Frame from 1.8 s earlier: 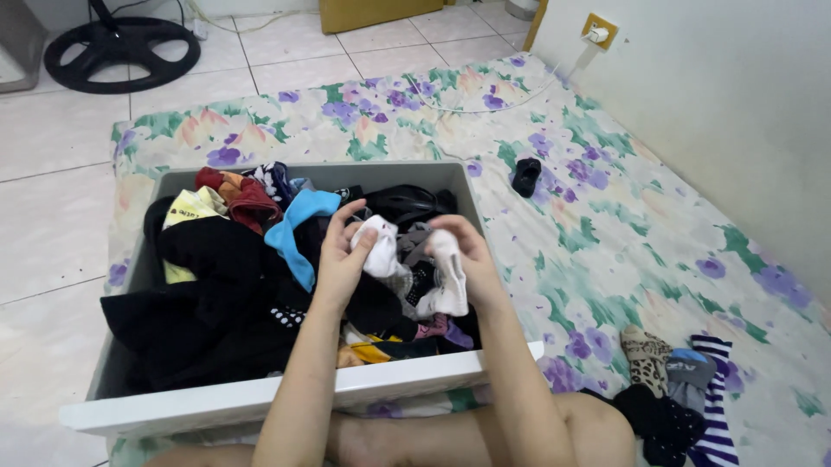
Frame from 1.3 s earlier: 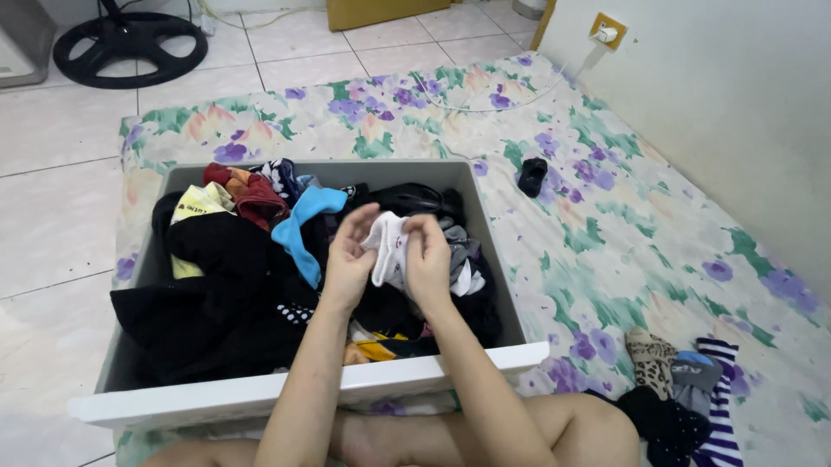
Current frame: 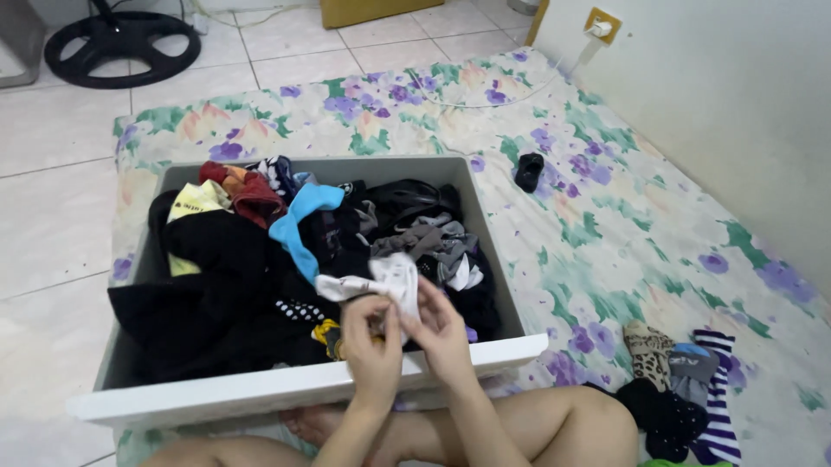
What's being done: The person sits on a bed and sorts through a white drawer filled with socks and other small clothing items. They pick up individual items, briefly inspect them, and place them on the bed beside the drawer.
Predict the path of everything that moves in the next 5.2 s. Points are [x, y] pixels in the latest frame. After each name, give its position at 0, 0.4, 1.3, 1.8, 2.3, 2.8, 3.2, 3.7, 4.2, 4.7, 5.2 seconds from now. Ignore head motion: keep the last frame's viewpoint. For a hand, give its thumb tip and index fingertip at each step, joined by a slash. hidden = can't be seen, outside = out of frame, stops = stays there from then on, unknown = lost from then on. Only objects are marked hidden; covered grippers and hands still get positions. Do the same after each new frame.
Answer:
white patterned sock pair: [390, 284] [409, 302] [406, 339] [464, 341] [687, 378] [656, 407] stops
bright blue sock: [297, 223] [297, 223] [297, 223] [297, 223] [297, 223] [321, 231] [318, 204] [369, 205] stops
black FILA sock: hidden hidden [380, 290] [380, 290] [380, 290] [380, 290] [421, 207] [419, 230] [391, 234] [509, 138] [491, 141]
gray plaid sock: hidden [399, 267] [399, 267] [399, 267] [399, 267] [399, 267] [444, 244] [439, 264] [447, 296] [425, 278] [362, 239]
gray sock with white stripes: hidden hidden hidden hidden hidden hidden hidden hidden hidden [451, 236] [450, 253]
left hand: [390, 308]/[375, 304] [392, 324]/[389, 294] [377, 324]/[394, 320] [451, 362]/[462, 342] [390, 252]/[395, 236] [311, 236]/[316, 219] [307, 236]/[317, 208] [401, 255]/[392, 226] [399, 251]/[389, 227] [392, 255]/[387, 253] [317, 215]/[310, 216]
right hand: [406, 311]/[412, 277] [417, 316]/[415, 299] [436, 310]/[421, 312] [468, 367]/[472, 329] [653, 368]/[695, 351] [393, 272]/[389, 243] [449, 210]/[442, 205] [452, 219]/[438, 215] [423, 239]/[419, 214] [460, 211]/[457, 204] [444, 253]/[445, 243]

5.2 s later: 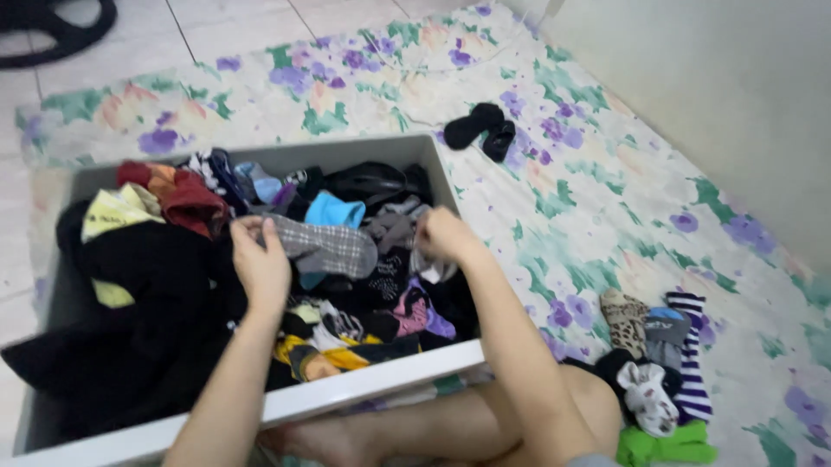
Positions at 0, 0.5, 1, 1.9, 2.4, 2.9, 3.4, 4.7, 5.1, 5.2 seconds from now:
gray plaid sock: [322, 246] [325, 243] [361, 277] hidden hidden hidden hidden hidden hidden hidden
gray sock with white stripes: [423, 246] [424, 209] [323, 264] [501, 144] stops
small black patterned sock: [387, 276] [387, 276] [383, 265] [376, 244] [482, 135] [497, 168] stops
dark gray striped socks: hidden hidden hidden hidden [358, 275] [356, 254] [626, 329] [624, 337] stops
pink sock with black toe: [409, 310] [409, 310] [409, 310] [409, 310] [409, 310] [409, 310] [409, 310] [435, 202] stops
left hand: [267, 221]/[259, 222] [276, 221]/[267, 208] [314, 241]/[321, 228] [357, 270]/[358, 260] [350, 281]/[349, 251] [339, 238]/[336, 239] [354, 253]/[352, 258] [376, 366]/[376, 351] [324, 287]/[339, 273] [317, 289]/[333, 275]
right hand: [417, 247]/[418, 235] [431, 187]/[426, 183] [353, 252]/[340, 222] [402, 248]/[391, 238] [463, 173]/[469, 158] [378, 248]/[373, 228] [631, 275]/[616, 276] [460, 182]/[463, 166] [450, 194]/[456, 177] [448, 194]/[453, 178]

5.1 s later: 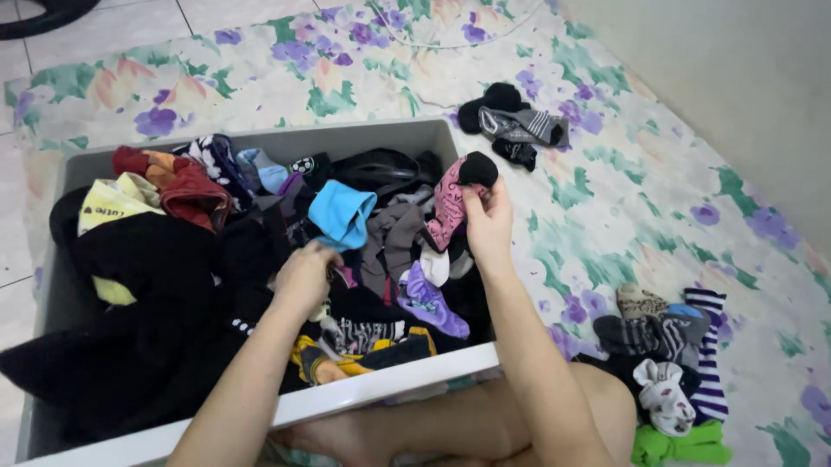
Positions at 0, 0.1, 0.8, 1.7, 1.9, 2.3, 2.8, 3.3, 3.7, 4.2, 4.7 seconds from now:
pink sock with black toe: [453, 200] [451, 197] [519, 138] stops
white ankle socks: [435, 265] [435, 265] [434, 260] [340, 276] [306, 219] [286, 212] [357, 232] [363, 223] [330, 269] [683, 303] outside
left hand: [330, 279]/[345, 265] [323, 281]/[338, 267] [320, 245]/[329, 240] [403, 271]/[370, 218] [320, 224]/[319, 207] [282, 205]/[305, 209] [378, 273]/[346, 226] [326, 241]/[327, 208] [300, 244]/[335, 216] [387, 276]/[397, 264] [405, 261]/[411, 259]
right hand: [464, 185]/[471, 167] [462, 186]/[468, 169] [440, 262]/[433, 238] [400, 266]/[380, 252] [351, 239]/[336, 207] [347, 253]/[359, 207] [383, 246]/[415, 213] [422, 206]/[440, 191] [334, 317]/[352, 227] [708, 291]/[681, 280] [763, 381]/[739, 353]

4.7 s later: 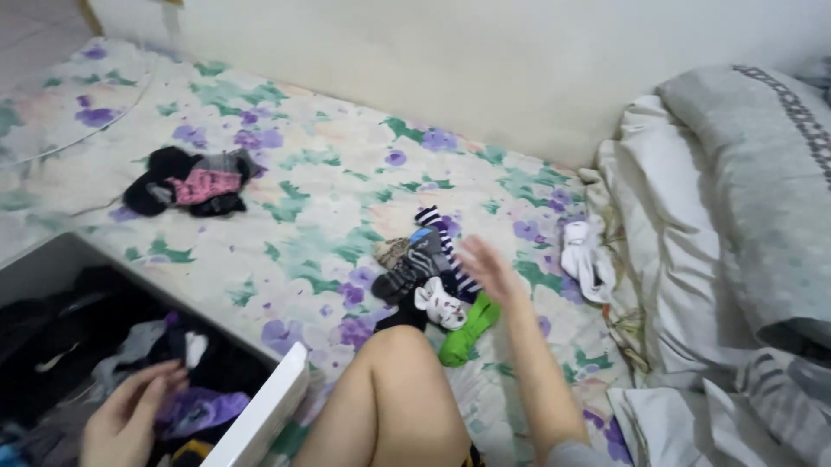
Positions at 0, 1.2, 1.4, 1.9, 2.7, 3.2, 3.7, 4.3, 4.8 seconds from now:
light gray dotted sock: [127, 357] [171, 310] [154, 317] [212, 289] [164, 175] [163, 185] stops
long gray-brown socks: hidden [10, 451] outside [97, 429] outside outside [183, 227] [34, 197] [34, 197]
black Nike sock: [55, 357] [55, 357] [55, 357] [55, 357] [55, 357] [55, 357] [55, 357] [89, 352] [61, 401]
left hand: [160, 381]/[172, 371] [80, 384]/[91, 375] [39, 388]/[65, 363] [135, 395]/[106, 389] [67, 430]/[68, 376] [69, 395]/[16, 406] [35, 409]/[27, 390] [70, 429]/[53, 438] [51, 408]/[3, 386]
right hand: [488, 245]/[471, 236] [135, 309]/[131, 316] [130, 302]/[119, 307] [203, 279]/[194, 262] [204, 250]/[187, 194] [159, 348]/[134, 324] [306, 196]/[284, 194] [133, 340]/[146, 310] [124, 320]/[105, 323]

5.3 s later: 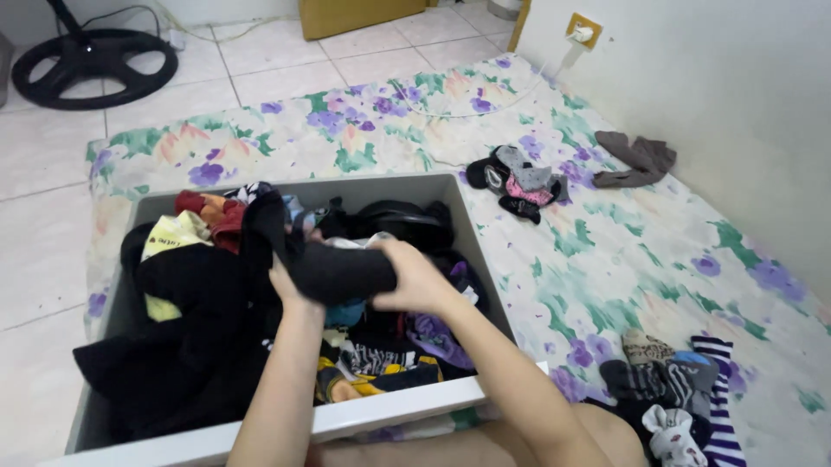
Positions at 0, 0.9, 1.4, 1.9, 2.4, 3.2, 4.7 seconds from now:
black Nike sock: [325, 263] [608, 165] [661, 179] stops
bundle of black belts: [400, 222] [400, 222] [412, 213] [400, 212] [464, 220] [400, 321] [376, 338]
left hand: [280, 234]/[293, 227] [403, 306]/[403, 293] [367, 273]/[353, 267] [373, 247]/[361, 222] [300, 236]/[321, 242] outside [265, 313]/[272, 307]
right hand: [376, 304]/[367, 247] [687, 193]/[678, 194] [450, 226]/[449, 207] [425, 208]/[434, 192] [578, 161]/[556, 150] [373, 321]/[380, 263] [394, 413]/[386, 441]

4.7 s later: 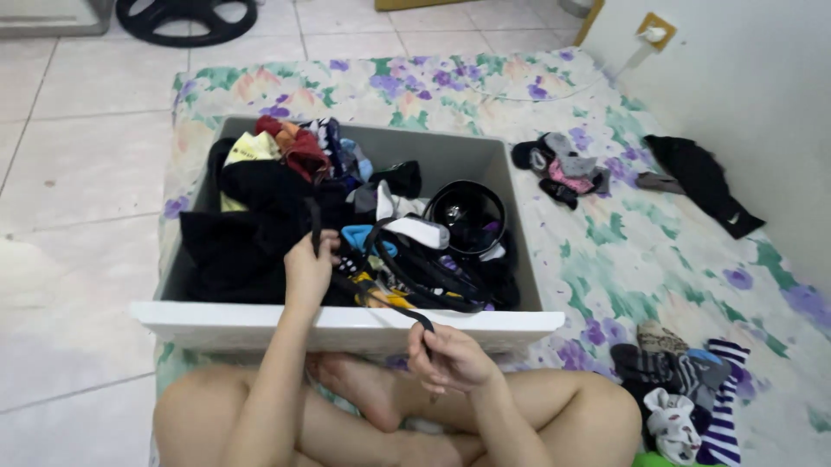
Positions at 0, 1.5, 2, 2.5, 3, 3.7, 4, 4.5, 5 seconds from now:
bundle of black belts: [435, 246] [442, 206] [525, 95] [535, 10] [447, 212] [388, 210] [179, 266] outside outside
left hand: [325, 235]/[330, 232] [373, 242]/[360, 238] [403, 125]/[412, 131] [431, 94]/[437, 99] [424, 231]/[427, 232] [406, 237]/[401, 237] [204, 306]/[192, 287] outside outside
right hand: [430, 332]/[420, 353] [449, 214]/[457, 199] [559, 108]/[558, 74] outside [474, 156]/[462, 171] [377, 249]/[382, 192] [237, 341]/[173, 293] outside outside

